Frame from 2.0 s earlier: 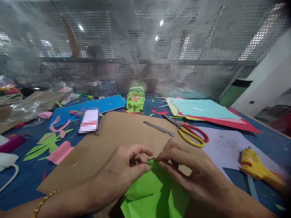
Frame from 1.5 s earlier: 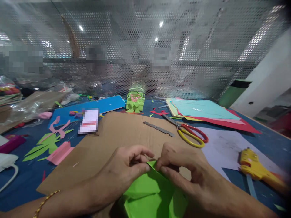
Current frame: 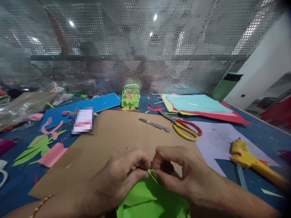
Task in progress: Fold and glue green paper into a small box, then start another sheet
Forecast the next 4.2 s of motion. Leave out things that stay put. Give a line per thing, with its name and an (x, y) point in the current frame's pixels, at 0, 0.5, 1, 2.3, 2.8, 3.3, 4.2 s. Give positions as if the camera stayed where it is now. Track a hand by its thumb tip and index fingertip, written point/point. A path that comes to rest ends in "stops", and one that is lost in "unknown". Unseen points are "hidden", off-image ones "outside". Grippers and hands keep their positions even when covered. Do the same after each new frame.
folded green paper box: (151, 200) (152, 199) (152, 200) (146, 201) (145, 201) (145, 199) (143, 195)
left hand: (144, 170)/(145, 175) (144, 170)/(147, 173) (147, 173)/(151, 171) (150, 170)/(148, 177) (148, 168)/(145, 176) (151, 168)/(146, 175) (152, 165)/(145, 160)
right hand: (158, 174)/(158, 178) (158, 173)/(161, 179) (152, 171)/(160, 179) (152, 173)/(161, 183) (148, 168)/(158, 178) (156, 169)/(163, 177) outside

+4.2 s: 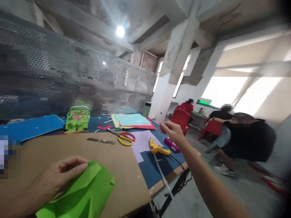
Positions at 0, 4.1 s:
folded green paper box: (84, 193) (85, 179)

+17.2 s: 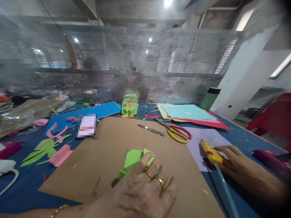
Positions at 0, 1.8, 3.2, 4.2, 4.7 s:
folded green paper box: (135, 162) (100, 148) (163, 151) (153, 162) (153, 164)
left hand: (168, 192)/(174, 179) (110, 158)/(114, 164) (153, 143)/(163, 147) (143, 145)/(150, 155) (144, 146)/(150, 156)

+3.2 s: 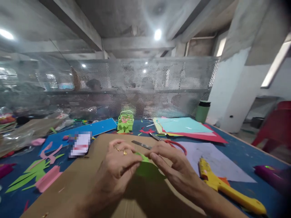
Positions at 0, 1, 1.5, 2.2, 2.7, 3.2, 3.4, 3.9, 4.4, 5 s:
folded green paper box: (146, 168) (135, 180) (135, 183) (137, 197) (137, 194) (136, 197) (135, 196) (135, 194) (136, 197) (135, 192)
left hand: (137, 159)/(146, 164) (125, 162)/(132, 173) (126, 163)/(132, 174) (131, 177)/(132, 192) (129, 176)/(135, 186) (130, 177)/(134, 188) (130, 177)/(135, 188) (130, 178)/(134, 188) (132, 179)/(136, 187) (129, 179)/(133, 189)
right hand: (151, 153)/(150, 163) (145, 167)/(143, 174) (143, 171)/(145, 180) (144, 178)/(141, 183) (144, 177)/(141, 179) (145, 177)/(141, 183) (147, 177)/(141, 183) (149, 182)/(141, 185) (144, 178)/(145, 187) (144, 185)/(141, 190)

